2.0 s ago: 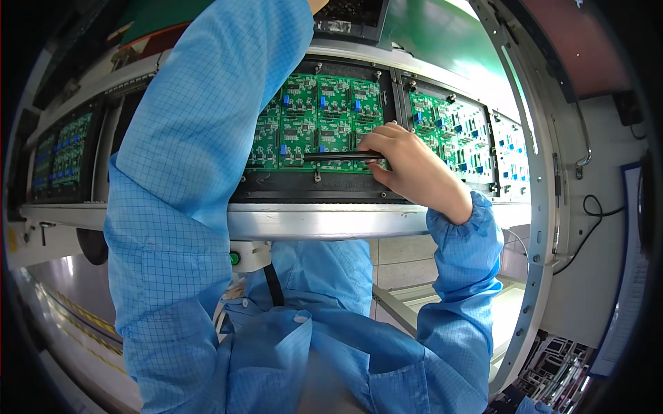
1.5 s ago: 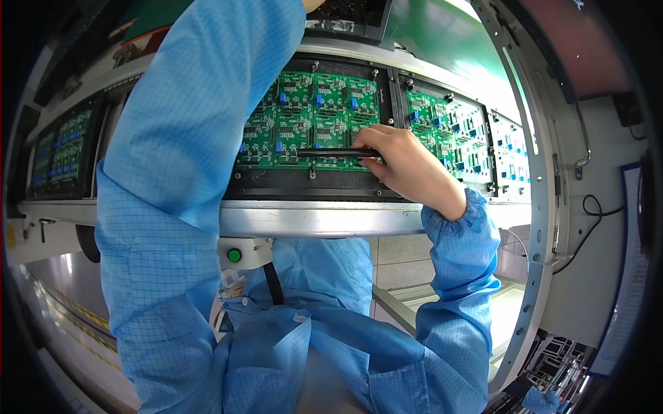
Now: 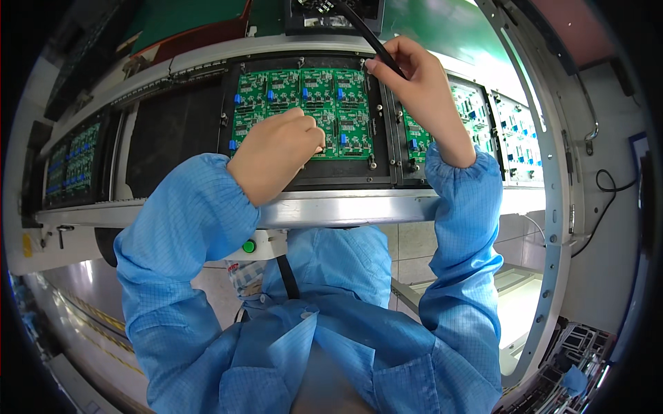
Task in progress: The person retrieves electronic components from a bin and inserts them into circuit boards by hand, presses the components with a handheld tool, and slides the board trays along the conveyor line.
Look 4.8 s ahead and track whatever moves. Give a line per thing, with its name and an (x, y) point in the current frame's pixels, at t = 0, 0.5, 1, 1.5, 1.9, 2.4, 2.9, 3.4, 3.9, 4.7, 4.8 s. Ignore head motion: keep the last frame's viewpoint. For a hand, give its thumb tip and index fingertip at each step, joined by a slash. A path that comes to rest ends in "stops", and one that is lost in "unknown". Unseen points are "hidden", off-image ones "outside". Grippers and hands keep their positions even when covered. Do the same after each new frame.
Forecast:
black stick-shaped pressing tool: (371, 38) (373, 42) (381, 41) (379, 21) (377, 9) outside (457, 129) (437, 152) (435, 149) (462, 100) (456, 57)
left hand: (314, 152)/(315, 145) (308, 151)/(311, 145) (314, 153)/(312, 146) (312, 155)/(311, 150) (313, 140)/(306, 131) (346, 35)/(342, 28) (343, 8)/outside outside/(334, 1) outside/(360, 0) (409, 144)/(408, 136) (413, 154)/(410, 148)
right hand: (367, 65)/(378, 64) (372, 70)/(379, 69) (378, 65)/(384, 64) (364, 3)/outside (365, 5)/(365, 4) outside (457, 136)/(454, 122) (447, 158)/(445, 146) (443, 155)/(444, 144) (460, 123)/(464, 101) (460, 77)/(463, 68)

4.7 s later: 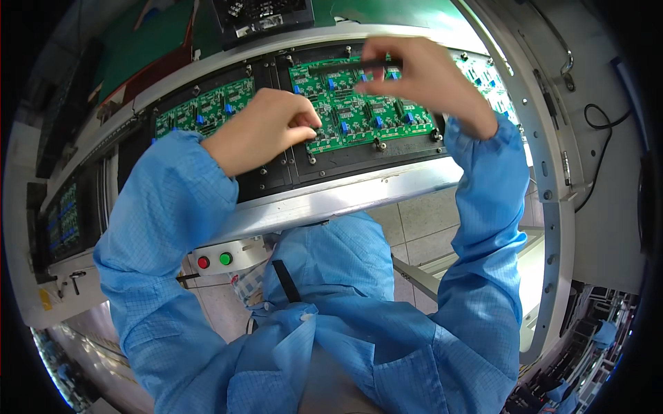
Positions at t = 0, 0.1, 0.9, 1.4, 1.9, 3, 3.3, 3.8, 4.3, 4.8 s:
black stick-shaped pressing tool: (357, 65) (324, 23) hidden hidden hidden (404, 120) (401, 121) (396, 128) (386, 32) (404, 28)
left hand: (312, 135)/(314, 126) (321, 144)/(320, 138) (317, 143)/(310, 141) (316, 144)/(311, 139) (311, 147)/(309, 143) (288, 11)/(279, 11) (296, 10)/(296, 5) (293, 14)/(288, 12) outside (353, 72)/(352, 84)
right hand: (361, 93)/(362, 65) (335, 42)/(342, 30) (275, 6)/(277, 4) (281, 20)/(289, 14) (301, 2)/outside (413, 127)/(410, 115) (410, 127)/(408, 115) (413, 130)/(408, 118) (393, 34)/(398, 26) (407, 38)/(413, 31)

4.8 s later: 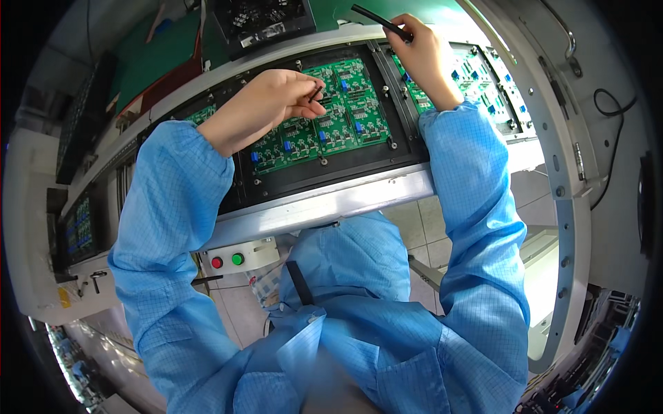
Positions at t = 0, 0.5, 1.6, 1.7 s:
black stick-shaped pressing tool: (381, 22) (384, 20) (454, 20) (460, 22)
small black electronic component: (315, 93) (339, 137) hidden hidden
left hand: (315, 80)/(321, 92) (335, 141)/(335, 138) (312, 124)/(307, 117) (298, 115)/(293, 109)
right hand: (385, 31)/(393, 23) (391, 32)/(391, 31) (432, 23)/(422, 22) (437, 22)/(426, 21)

